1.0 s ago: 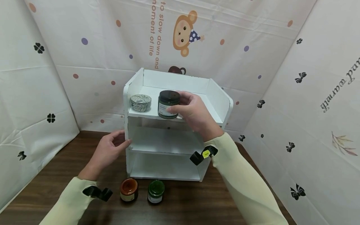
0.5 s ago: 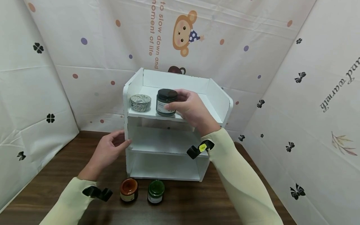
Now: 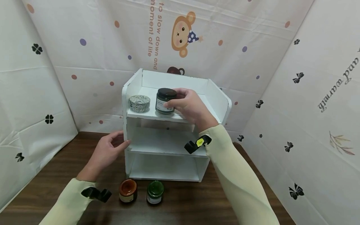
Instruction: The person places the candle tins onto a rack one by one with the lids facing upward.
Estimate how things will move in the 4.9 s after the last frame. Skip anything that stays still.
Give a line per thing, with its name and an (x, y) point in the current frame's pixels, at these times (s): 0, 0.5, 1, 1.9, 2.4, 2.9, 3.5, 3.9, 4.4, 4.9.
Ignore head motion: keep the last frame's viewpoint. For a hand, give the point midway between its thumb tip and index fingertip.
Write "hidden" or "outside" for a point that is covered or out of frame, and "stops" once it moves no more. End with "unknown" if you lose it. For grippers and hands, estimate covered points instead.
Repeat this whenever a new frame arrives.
right hand: (166, 98) (164, 99) (162, 100) (163, 102) (162, 101) (166, 99) (175, 104) (179, 111) (182, 130) (180, 148)

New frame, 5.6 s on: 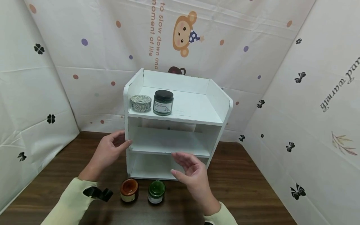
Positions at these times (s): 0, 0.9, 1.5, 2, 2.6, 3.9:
right hand: (175, 164) (169, 177) (163, 185) (161, 187) (157, 190) (154, 192)

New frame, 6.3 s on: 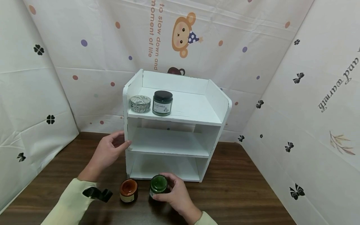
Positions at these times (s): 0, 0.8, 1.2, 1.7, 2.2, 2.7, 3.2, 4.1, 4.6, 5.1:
dark green candle jar with black lid and white label: (158, 187) (159, 185) (160, 183) (159, 181) (160, 179) (159, 179) (159, 178) (158, 176) stops
right hand: (156, 188) (157, 185) (157, 183) (157, 181) (159, 179) (159, 180) (161, 179) (160, 176) stops

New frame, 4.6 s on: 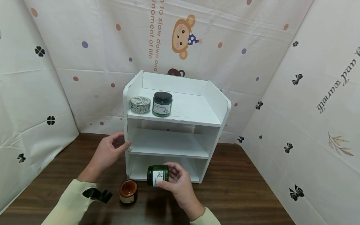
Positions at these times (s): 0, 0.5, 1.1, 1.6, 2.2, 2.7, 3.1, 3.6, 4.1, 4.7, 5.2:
dark green candle jar with black lid and white label: (158, 176) (157, 176) (158, 175) (158, 174) (159, 173) (158, 174) (159, 174) (158, 174) (159, 172) (164, 167) (167, 161)
right hand: (161, 175) (160, 175) (160, 175) (158, 175) (159, 173) (159, 174) (159, 174) (158, 176) (160, 174) (164, 168) (168, 162)

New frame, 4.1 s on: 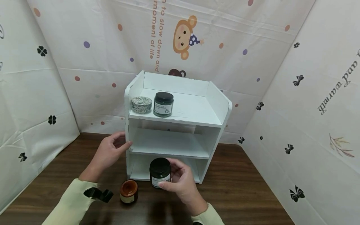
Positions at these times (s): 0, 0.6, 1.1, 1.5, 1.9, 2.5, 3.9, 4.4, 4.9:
dark green candle jar with black lid and white label: (160, 173) (165, 167) (168, 161) (172, 155) (176, 148) (180, 136) (186, 109) (187, 105) (187, 106)
right hand: (161, 174) (165, 168) (169, 162) (173, 155) (176, 147) (181, 135) (187, 106) (187, 102) (187, 103)

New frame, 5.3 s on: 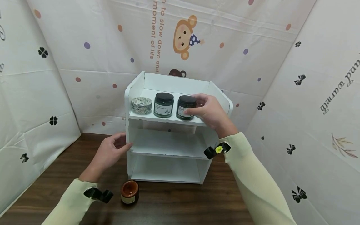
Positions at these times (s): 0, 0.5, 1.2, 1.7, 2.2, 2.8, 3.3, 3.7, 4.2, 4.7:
right hand: (186, 105) (186, 106) (194, 103) (195, 118) (179, 152) (161, 178) (149, 187) (139, 192) (132, 189) (126, 191)

